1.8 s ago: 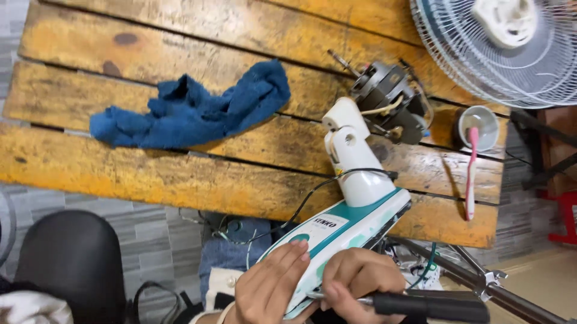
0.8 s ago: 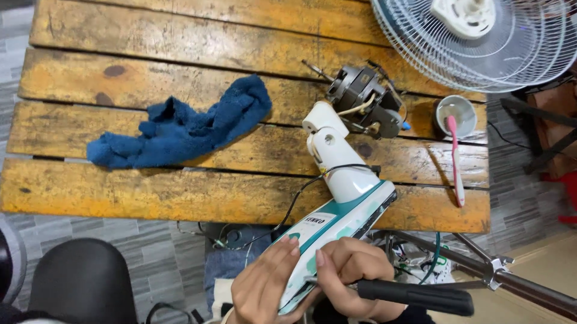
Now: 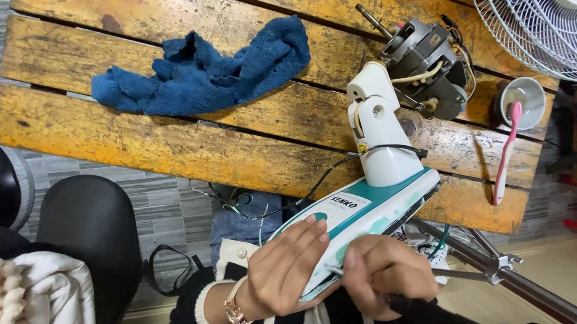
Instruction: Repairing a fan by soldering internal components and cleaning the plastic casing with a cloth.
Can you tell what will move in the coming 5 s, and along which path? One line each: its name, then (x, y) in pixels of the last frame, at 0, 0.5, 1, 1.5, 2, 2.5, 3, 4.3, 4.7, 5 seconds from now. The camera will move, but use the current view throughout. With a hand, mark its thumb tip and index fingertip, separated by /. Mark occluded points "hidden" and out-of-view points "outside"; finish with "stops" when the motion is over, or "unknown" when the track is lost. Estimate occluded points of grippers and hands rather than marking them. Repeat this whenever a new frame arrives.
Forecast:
black-handled screwdriver: (410, 306) (398, 308) (399, 305) (396, 305) (397, 305) (390, 306) (390, 306) (390, 305) (395, 304) (389, 308)
left hand: (342, 280)/(326, 236) (327, 295)/(325, 238) (325, 291)/(325, 238) (323, 293)/(325, 238) (323, 293)/(323, 238) (321, 292)/(323, 238) (314, 290)/(323, 238) (316, 297)/(321, 238) (317, 293)/(323, 239) (303, 268)/(322, 239)
right hand: (346, 260)/(376, 289) (335, 271)/(373, 294) (335, 263)/(372, 289) (332, 267)/(369, 291) (333, 268)/(368, 291) (330, 267)/(367, 293) (328, 269)/(373, 292) (325, 269)/(371, 292) (335, 270)/(378, 287) (332, 271)/(375, 294)

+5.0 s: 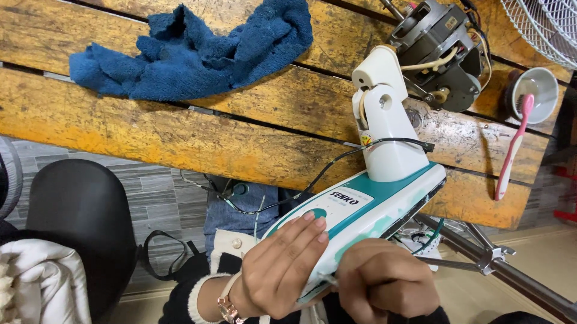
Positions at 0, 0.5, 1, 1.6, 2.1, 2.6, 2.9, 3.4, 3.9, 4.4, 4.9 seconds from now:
white and teal fan body with motor: (389, 177) (391, 178) (374, 177) (372, 176) (353, 162) (350, 160) (351, 161) (352, 163) (346, 166) (336, 173) (345, 174)
black-handled screwdriver: (398, 316) (482, 301) (414, 241) (361, 261) (328, 246) (326, 243) (326, 243) (332, 245) (327, 247) (324, 252) (329, 255)
blue cloth: (196, 59) (196, 59) (196, 59) (167, 66) (257, 211) (237, 216) (210, 210) (101, 171) (258, 193) (255, 192) (201, 209)
left hand: (305, 271)/(326, 238) (351, 279)/(325, 236) (246, 282)/(268, 215) (238, 73)/(229, 67) (263, 238)/(281, 222) (225, 242)/(236, 232) (200, 250)/(208, 238) (50, 212)/(54, 184) (248, 226)/(249, 226) (245, 229)/(243, 230) (174, 223)/(170, 235)
right hand: (336, 273)/(383, 300) (479, 288)/(420, 256) (401, 185)/(378, 171) (355, 217)/(331, 191) (325, 200)/(311, 179) (321, 194)/(311, 180) (322, 194)/(312, 178) (328, 196)/(316, 181) (324, 198)/(313, 180) (318, 199)/(310, 179) (325, 200)/(314, 184)

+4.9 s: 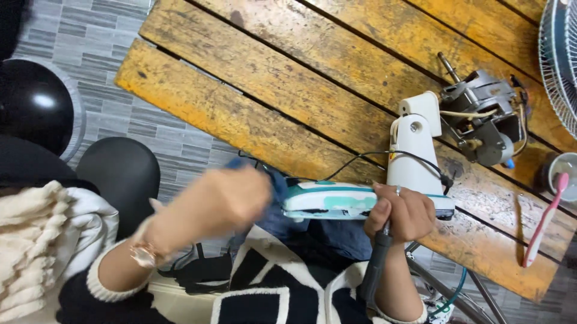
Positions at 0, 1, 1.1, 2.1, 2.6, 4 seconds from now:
white and teal fan body with motor: (408, 184) (414, 197) (411, 202) (402, 208) (413, 195) (420, 198)
black-handled screwdriver: (380, 248) (477, 283) (473, 284) (437, 289) (402, 300) (414, 300)
blue cloth: (266, 193) (259, 113) stops
left hand: (264, 188)/(259, 196) (384, 259)/(377, 221) (382, 261)/(375, 224) (363, 285)/(385, 235) (357, 252)/(381, 230) (345, 250)/(382, 231)
right hand: (390, 199)/(376, 190) (469, 265)/(484, 260) (455, 288)/(450, 290) (447, 301)/(436, 293) (379, 265)/(408, 300) (374, 263)/(408, 289)

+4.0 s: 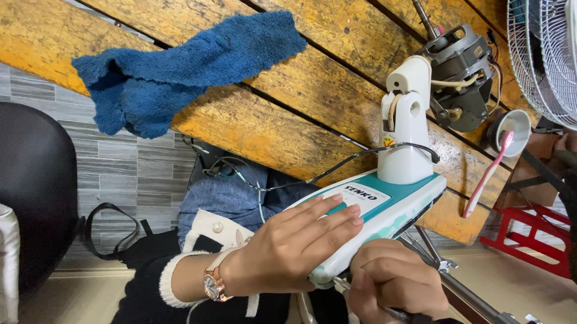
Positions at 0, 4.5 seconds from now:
white and teal fan body with motor: (398, 182) (368, 138)
black-handled screwdriver: (401, 316) (486, 179)
left hand: (312, 248)/(356, 226) (38, 184)/outside
right hand: (352, 273)/(392, 300) outside

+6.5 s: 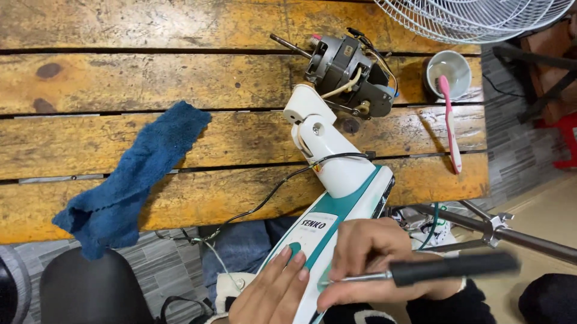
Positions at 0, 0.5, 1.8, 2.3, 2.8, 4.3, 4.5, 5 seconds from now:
black-handled screwdriver: (419, 271) (418, 271) (416, 267) (415, 265) (413, 260) (411, 265) (409, 265) (406, 262)
left hand: (315, 298)/(306, 270) (306, 290)/(303, 275) (302, 291)/(301, 276) stops
right hand: (326, 308)/(359, 275) (316, 275)/(363, 279) (318, 260)/(366, 272) (319, 263)/(368, 273) (316, 260)/(363, 267) (313, 268)/(358, 274) (317, 270)/(361, 273) (313, 266)/(357, 271)

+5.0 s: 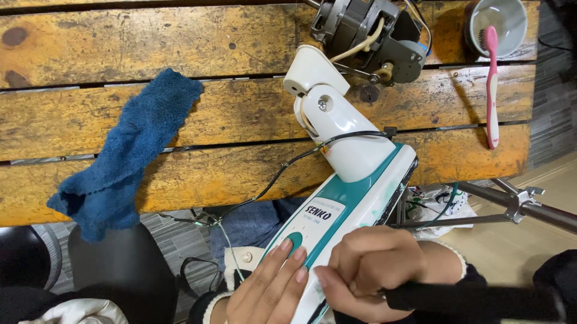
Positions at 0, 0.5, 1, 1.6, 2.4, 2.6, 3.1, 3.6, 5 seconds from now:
black-handled screwdriver: (437, 298) (436, 299) (436, 300) (434, 303) (425, 302) (421, 303) (421, 305) stops
left hand: (303, 290)/(303, 274) (301, 290)/(302, 275) (301, 291)/(302, 273) (301, 294)/(301, 273) (296, 293)/(296, 273) (291, 295)/(295, 271) (298, 293)/(296, 275) (295, 297)/(297, 274) (296, 291)/(296, 273)
right hand: (317, 274)/(370, 285) (317, 275)/(372, 290) (314, 274)/(371, 287) (313, 276)/(367, 291) (308, 274)/(364, 292) (307, 275)/(364, 295) (313, 280)/(370, 297) (314, 274)/(372, 294) (308, 283)/(362, 298)

